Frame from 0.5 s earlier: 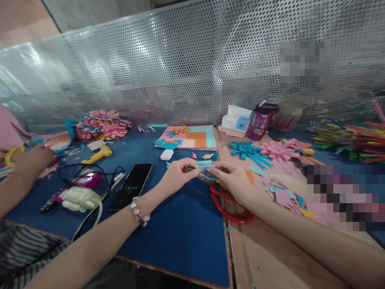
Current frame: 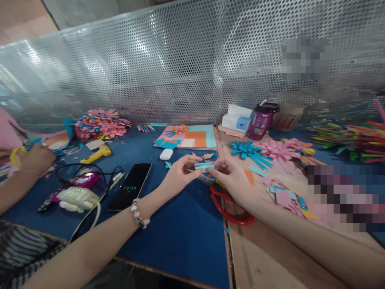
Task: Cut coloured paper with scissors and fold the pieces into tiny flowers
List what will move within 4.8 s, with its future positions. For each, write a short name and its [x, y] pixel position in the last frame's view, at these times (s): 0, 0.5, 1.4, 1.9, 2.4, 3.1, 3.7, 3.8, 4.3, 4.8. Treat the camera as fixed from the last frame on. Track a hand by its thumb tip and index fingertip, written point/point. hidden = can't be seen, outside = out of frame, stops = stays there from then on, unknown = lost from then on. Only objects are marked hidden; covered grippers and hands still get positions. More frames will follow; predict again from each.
small light blue paper square: [204, 166] [204, 168] [204, 170] [204, 170] [204, 170] [208, 173] [206, 169] [206, 169] [211, 171] [212, 171]
left hand: [203, 171]/[202, 160] [202, 169]/[203, 164] [202, 170]/[204, 166] [202, 170]/[204, 166] [201, 170]/[203, 167] [200, 171]/[204, 169] [198, 168]/[201, 166] [199, 168]/[201, 166] [204, 171]/[204, 167] [205, 171]/[206, 166]
right hand: [208, 169]/[214, 167] [208, 169]/[209, 163] [208, 168]/[210, 166] [208, 168]/[209, 166] [209, 167]/[208, 167] [201, 176]/[203, 181] [204, 174]/[208, 181] [204, 173]/[208, 181] [202, 175]/[203, 184] [202, 177]/[203, 183]

